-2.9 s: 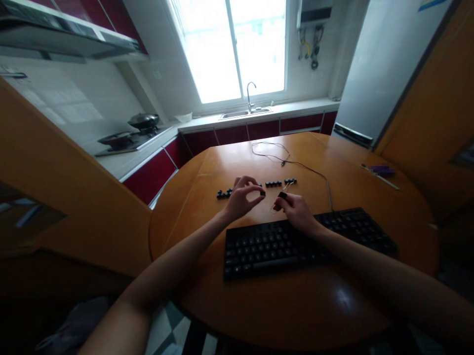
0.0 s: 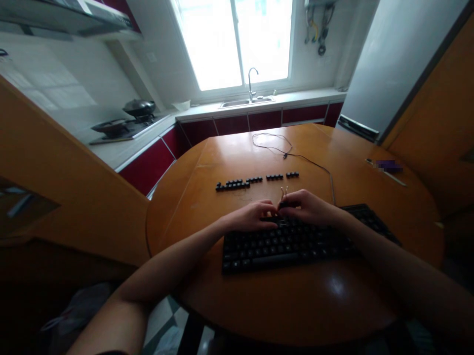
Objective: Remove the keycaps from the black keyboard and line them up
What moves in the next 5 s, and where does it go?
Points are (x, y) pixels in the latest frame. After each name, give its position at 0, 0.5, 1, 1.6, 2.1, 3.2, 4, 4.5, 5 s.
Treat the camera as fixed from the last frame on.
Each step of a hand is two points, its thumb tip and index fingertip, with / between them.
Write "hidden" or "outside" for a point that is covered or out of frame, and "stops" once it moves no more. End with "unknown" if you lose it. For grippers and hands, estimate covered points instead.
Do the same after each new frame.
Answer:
wire keycap puller: (282, 202) (277, 207) (284, 191) (285, 188) (284, 189) (286, 189) (285, 189) (288, 187) (287, 209)
black keycap: hidden hidden (278, 209) (279, 203) (280, 206) (250, 185) stops
left hand: (278, 228)/(282, 221) (279, 228)/(284, 221) (280, 221)/(281, 212) (277, 208)/(279, 201) (279, 208)/(281, 203) (255, 187)/(255, 183) (254, 186)/(253, 181) (254, 186)/(252, 177) (276, 214)/(278, 214)
right hand: (281, 213)/(279, 215) (276, 216)/(274, 219) (279, 196)/(281, 204) (279, 192)/(281, 198) (280, 194)/(283, 201) (280, 192)/(281, 199) (279, 193)/(280, 201) (281, 191)/(283, 199) (287, 220)/(290, 223)

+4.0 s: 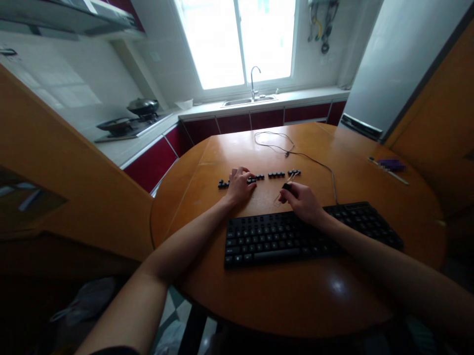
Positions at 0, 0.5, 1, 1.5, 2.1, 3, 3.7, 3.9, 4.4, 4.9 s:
wire keycap puller: (287, 186) (289, 184) (289, 206) (281, 200) (287, 185) stops
black keycap: hidden hidden hidden hidden (282, 199) (284, 200) (273, 186) (264, 177) (258, 181) (257, 181)
left hand: (256, 184)/(255, 179) (255, 183)/(254, 175) (277, 210)/(279, 211) (278, 210)/(280, 212) (281, 206)/(284, 199) (281, 208)/(282, 201) (273, 189)/(272, 186) (264, 182)/(264, 178) stops
right hand: (280, 190)/(281, 198) (283, 188)/(285, 196) (288, 216)/(291, 220) (282, 208)/(284, 213) (283, 189)/(284, 195) (283, 187)/(284, 193) (283, 187)/(284, 193) stops

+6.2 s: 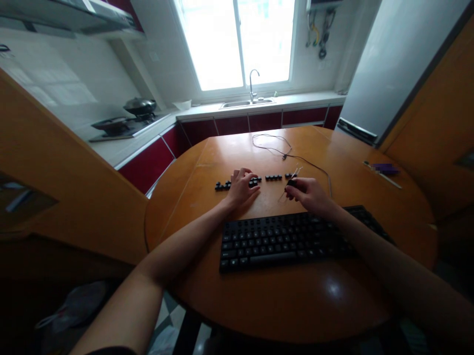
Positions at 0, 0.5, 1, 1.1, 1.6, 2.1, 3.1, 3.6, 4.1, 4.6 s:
wire keycap puller: (291, 183) (294, 203) (287, 206) (286, 205) (287, 188) (289, 185) (297, 179) (297, 178) (299, 175) (304, 172)
black keycap: hidden hidden hidden hidden (284, 207) (282, 201) (261, 182) stops
left hand: (259, 188)/(258, 179) (279, 216)/(283, 216) (289, 229)/(292, 223) (290, 229)/(292, 222) (286, 212)/(284, 207) (283, 206)/(286, 201) (263, 185)/(262, 183) (262, 184)/(262, 181) (259, 186)/(257, 181) (258, 186)/(258, 180)
right hand: (285, 188)/(287, 195) (294, 214)/(297, 216) (288, 215)/(291, 221) (288, 214)/(291, 220) (283, 195)/(286, 202) (283, 190)/(286, 198) (290, 182)/(290, 190) (289, 181)/(290, 191) (292, 177)/(292, 188) (296, 172)/(296, 184)

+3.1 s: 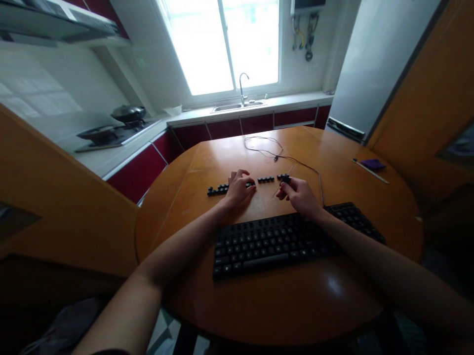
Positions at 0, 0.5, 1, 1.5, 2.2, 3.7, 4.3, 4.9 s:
wire keycap puller: (286, 180) (286, 179) (288, 177) (292, 174) (317, 156) (287, 211) (280, 202) (282, 183)
black keycap: hidden hidden hidden hidden hidden hidden (286, 219) (274, 197)
left hand: (255, 187)/(254, 185) (254, 187)/(254, 184) (251, 189)/(249, 184) (250, 189)/(250, 183) (251, 189)/(250, 182) (254, 184)/(256, 182) (250, 180)/(253, 178) (276, 201)/(275, 195)
right hand: (280, 183)/(280, 191) (279, 183)/(280, 193) (281, 179)/(282, 190) (285, 174)/(286, 185) (310, 155)/(306, 166) (289, 220)/(298, 224) (281, 209)/(287, 215) (278, 189)/(276, 194)

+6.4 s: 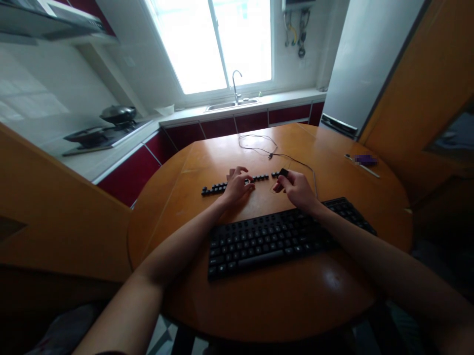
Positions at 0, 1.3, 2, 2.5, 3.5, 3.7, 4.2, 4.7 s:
wire keycap puller: (284, 173) (289, 207) (291, 208) (285, 195) (283, 173) (283, 173) (282, 175) (286, 173)
black keycap: hidden hidden hidden (288, 212) (273, 186) (273, 187) (273, 188) (266, 179)
left hand: (254, 185)/(253, 182) (250, 176)/(251, 176) (249, 176)/(252, 176) (250, 177)/(253, 177) (274, 189)/(276, 180) (273, 191)/(276, 187) (275, 193)/(276, 188) (267, 183)/(267, 179)
right hand: (277, 176)/(278, 184) (291, 217)/(297, 219) (294, 216)/(301, 220) (287, 205)/(291, 210) (278, 177)/(276, 181) stops

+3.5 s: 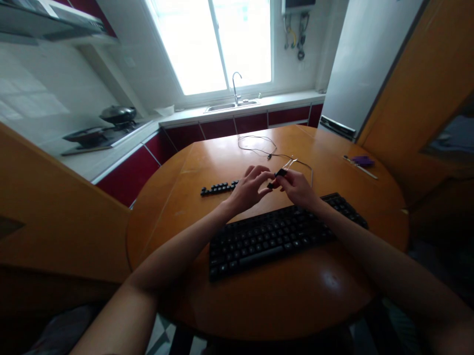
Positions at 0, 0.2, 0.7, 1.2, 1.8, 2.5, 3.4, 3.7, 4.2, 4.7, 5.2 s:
wire keycap puller: (281, 174) (281, 174) (281, 176) (284, 173) (281, 176) (286, 171) (298, 178) (302, 170) (304, 176) stops
black keycap: (271, 186) (272, 187) (272, 188) (265, 179) (255, 184) (255, 184) (255, 184) (255, 184) (255, 184) (255, 184) hidden
left hand: (273, 189)/(275, 181) (271, 191)/(275, 187) (273, 193)/(274, 189) (266, 184)/(266, 179) (258, 186)/(257, 182) (257, 186)/(255, 181) (254, 176)/(254, 175) (281, 198)/(282, 197) (302, 220)/(296, 214) (303, 218)/(299, 218) (268, 181)/(266, 179)
right hand: (276, 177)/(274, 181) (276, 178)/(274, 182) (275, 179)/(274, 182) (276, 177)/(277, 183) (275, 180)/(274, 186) (279, 175)/(278, 180) (294, 187)/(294, 190) (297, 178)/(297, 181) (295, 180)/(297, 184) (300, 182)/(300, 186) (299, 180)/(300, 185)

